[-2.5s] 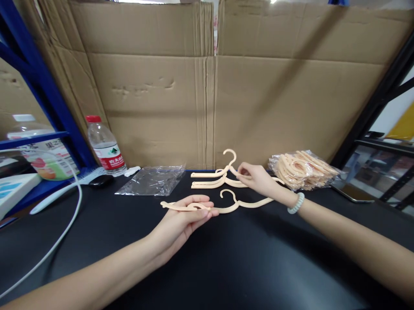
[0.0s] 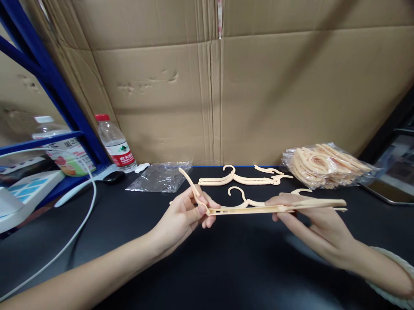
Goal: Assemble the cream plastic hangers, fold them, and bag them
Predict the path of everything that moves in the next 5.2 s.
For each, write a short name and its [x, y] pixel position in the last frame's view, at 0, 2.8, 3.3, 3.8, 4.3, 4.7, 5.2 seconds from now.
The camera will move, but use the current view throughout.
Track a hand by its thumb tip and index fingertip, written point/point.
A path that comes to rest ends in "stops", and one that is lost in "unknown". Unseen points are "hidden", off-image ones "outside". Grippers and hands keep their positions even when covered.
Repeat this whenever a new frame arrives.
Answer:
cream plastic folding hanger: [281, 208] [249, 208] stops
cream hanger end piece: [196, 192] [186, 202] stops
cream hanger end piece: [267, 170] [267, 170] [267, 170] [267, 170] [267, 170] [265, 167] [246, 155]
right hand: [282, 214]/[274, 220] [267, 200]/[271, 208] [271, 194]/[276, 204] [282, 171]/[279, 176] [272, 164]/[271, 167] [266, 171]/[269, 170] [247, 164]/[239, 161]

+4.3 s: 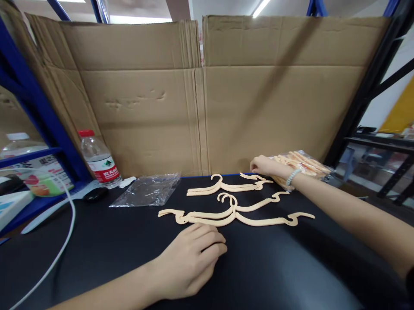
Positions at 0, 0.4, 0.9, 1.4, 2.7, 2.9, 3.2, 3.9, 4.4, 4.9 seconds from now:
cream plastic folding hanger: [221, 183] [221, 183] [221, 183] [222, 184] [252, 198] [253, 197] [254, 199] [252, 204] [249, 212] [246, 194]
cream hanger end piece: [251, 177] [250, 175] [229, 165] [197, 208] [175, 198] [177, 199] [177, 202] [174, 202] [173, 203] [163, 212]
left hand: [213, 256]/[230, 252] [210, 255]/[227, 255] [211, 228]/[214, 212] [210, 222]/[204, 226] [188, 205]/[186, 208] [190, 209]/[187, 212] [191, 215]/[187, 217] [190, 217]/[185, 220] [192, 217]/[183, 219] [190, 214]/[183, 216]
right hand: [255, 172]/[254, 174] [250, 178]/[253, 177] [230, 173]/[224, 171] [218, 189]/[213, 186] [256, 203]/[248, 201] [256, 204]/[249, 202] [256, 204]/[249, 204] [257, 207]/[250, 207] [257, 212]/[248, 214] [255, 209]/[247, 202]

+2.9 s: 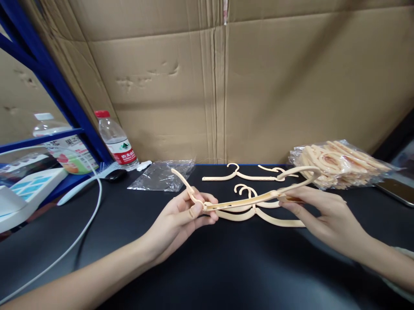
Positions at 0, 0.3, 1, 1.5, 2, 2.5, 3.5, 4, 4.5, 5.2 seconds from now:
cream plastic folding hanger: [278, 192] [280, 195] [277, 202] [273, 210] [272, 189] [253, 200] [257, 205] [256, 200] [254, 203] [254, 203]
cream hanger end piece: [191, 191] [191, 196] [188, 196] [186, 195] [175, 204] [173, 244] [186, 213] [184, 211] [191, 219] [191, 219]
cream hanger end piece: [271, 170] [271, 170] [271, 170] [271, 170] [271, 170] [271, 170] [271, 170] [272, 168] [266, 158] [179, 178]
left hand: [206, 203]/[202, 205] [207, 212]/[202, 212] [206, 214]/[200, 215] [208, 212]/[197, 213] [206, 208]/[198, 209] [238, 305]/[260, 275] [229, 249]/[231, 209] [225, 240]/[231, 204] [217, 231]/[233, 213] [187, 178]/[186, 185]
right hand: [286, 203]/[278, 200] [287, 204]/[278, 203] [289, 207]/[279, 207] [288, 214]/[277, 215] [286, 210]/[276, 201] [274, 217]/[263, 217] [267, 211]/[261, 191] [277, 166]/[271, 166] [264, 160]/[265, 162] [250, 173]/[245, 172]

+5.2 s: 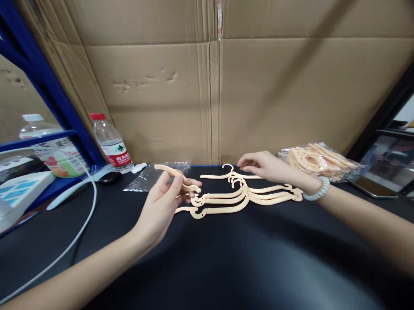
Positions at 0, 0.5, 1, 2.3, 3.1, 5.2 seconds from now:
cream plastic folding hanger: [232, 173] [230, 166] [262, 167] [268, 186] [273, 196] [244, 185]
cream hanger end piece: [179, 177] [183, 185] [190, 185] [192, 185] [192, 190] [189, 219]
left hand: [188, 176]/[187, 183] [189, 180]/[186, 189] [203, 188]/[196, 194] [207, 196]/[206, 201] [210, 205]/[204, 209] unknown
right hand: [244, 172]/[239, 171] [252, 169]/[252, 171] [282, 183]/[276, 179] [286, 196]/[280, 190] [285, 198]/[281, 195] [278, 202]/[270, 202]

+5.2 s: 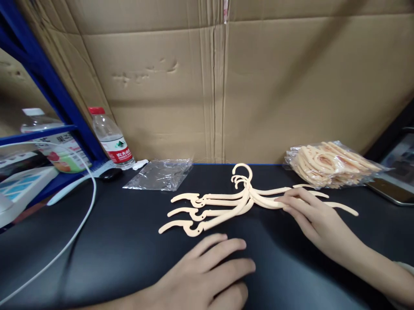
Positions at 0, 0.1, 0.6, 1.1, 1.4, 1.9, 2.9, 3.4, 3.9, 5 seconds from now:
cream plastic folding hanger: [249, 195] [249, 195] [249, 195] [246, 185] [242, 181] stops
cream plastic folding hanger: [252, 201] [252, 201] [252, 201] [246, 190] [243, 185] stops
cream plastic folding hanger: [249, 187] [249, 194] [253, 203] [245, 194] [241, 189] [239, 189] [239, 189] [239, 189] [239, 189] [242, 199]
cream hanger end piece: [189, 213] [189, 213] [189, 213] [183, 201] [182, 196] [185, 195] [185, 195] [185, 195] [185, 195] hidden
cream hanger end piece: [185, 226] [184, 228] [179, 232] [175, 210] [173, 205] [179, 203] stops
right hand: [287, 207]/[278, 207] [285, 209]/[278, 213] [281, 207]/[271, 194] [263, 201]/[261, 182] [258, 195]/[256, 177] [269, 196]/[261, 183] [271, 196]/[265, 198] [271, 198]/[264, 200] [286, 192]/[278, 186] [282, 196]/[284, 203]

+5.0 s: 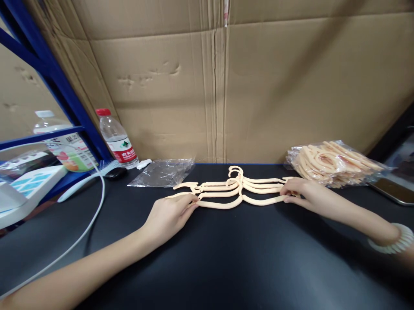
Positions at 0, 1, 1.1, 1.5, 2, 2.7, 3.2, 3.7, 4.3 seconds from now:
cream plastic folding hanger: [242, 197] [250, 157] [254, 150] [233, 175] [226, 178] [238, 206] [242, 244] [239, 249] [235, 255]
cream hanger end piece: [184, 200] [188, 189] [188, 181] [202, 187] [192, 198] [196, 195] [218, 219] [219, 219] [224, 217]
left hand: [196, 203]/[197, 204] [213, 257]/[228, 239] [210, 230]/[216, 206] [206, 215]/[199, 182] [201, 201]/[199, 188] [201, 199]/[197, 184] [222, 221]/[219, 222] [222, 221]/[223, 221] [222, 220]/[219, 206]
right hand: [282, 195]/[284, 201] [297, 170]/[296, 172] [300, 168]/[299, 169] [286, 184]/[281, 181] [292, 191]/[275, 187] [279, 191]/[276, 189] [262, 227]/[251, 207] [260, 251]/[238, 227] [250, 254]/[229, 234]

